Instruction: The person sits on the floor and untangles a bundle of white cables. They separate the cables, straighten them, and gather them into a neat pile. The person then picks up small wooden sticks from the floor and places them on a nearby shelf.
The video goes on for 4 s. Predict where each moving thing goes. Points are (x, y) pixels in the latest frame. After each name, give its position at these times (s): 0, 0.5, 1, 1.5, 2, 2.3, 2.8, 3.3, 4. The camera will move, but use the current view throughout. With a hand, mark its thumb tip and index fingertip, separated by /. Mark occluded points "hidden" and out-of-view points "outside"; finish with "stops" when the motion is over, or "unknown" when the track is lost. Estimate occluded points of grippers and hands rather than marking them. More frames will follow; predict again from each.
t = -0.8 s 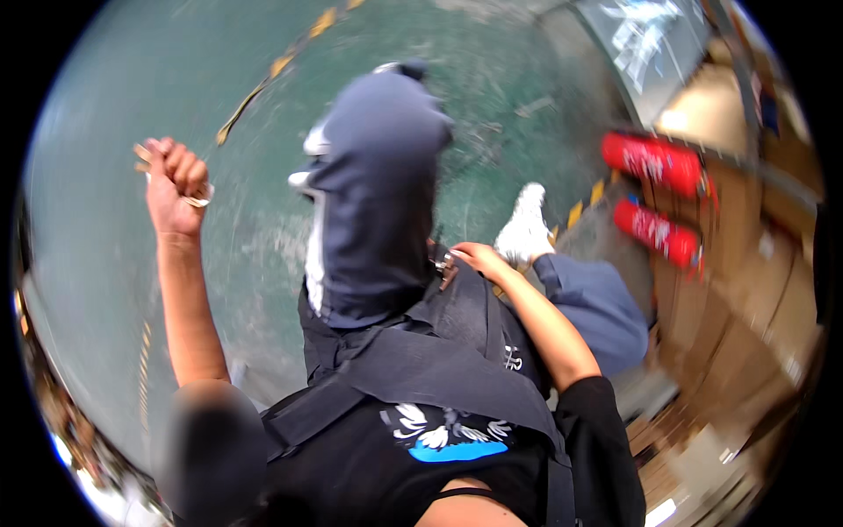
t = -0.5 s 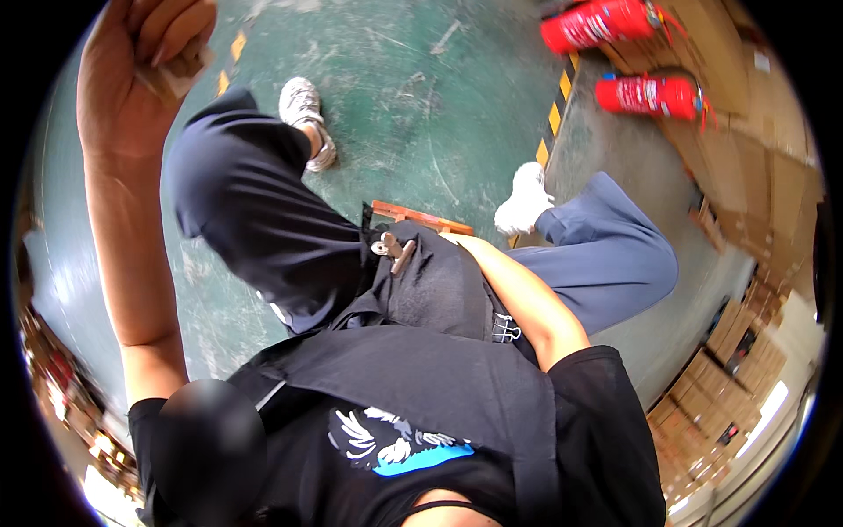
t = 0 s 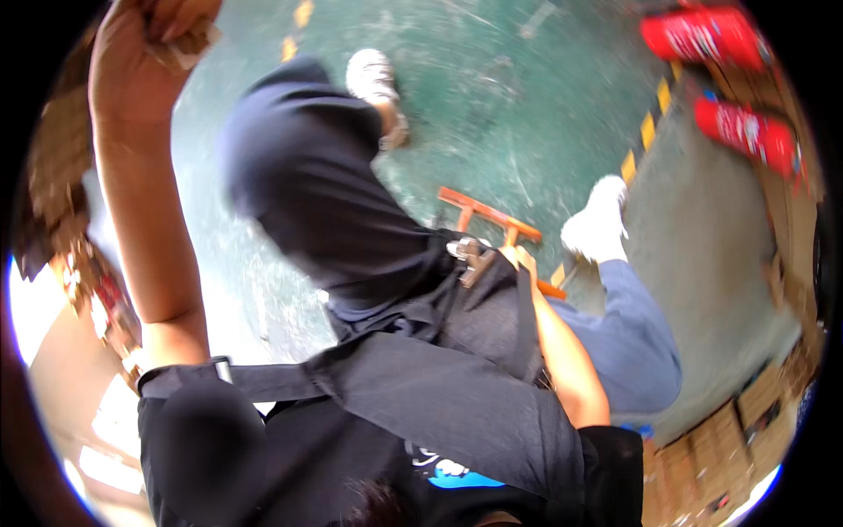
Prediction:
small wooden folding stool with red woven seat: (498, 237) (500, 224) (489, 245) (495, 256) (625, 57) hidden hidden hidden hidden
bunch of wooden sticks with white paper: (182, 40) (60, 175) (545, 24) (566, 45) (471, 9) (442, 52) outside outside hidden
right hand: (489, 270)/(498, 275) (503, 265)/(513, 269) (474, 264)/(482, 271) (495, 245)/(499, 268) (636, 9)/(642, 34) unknown

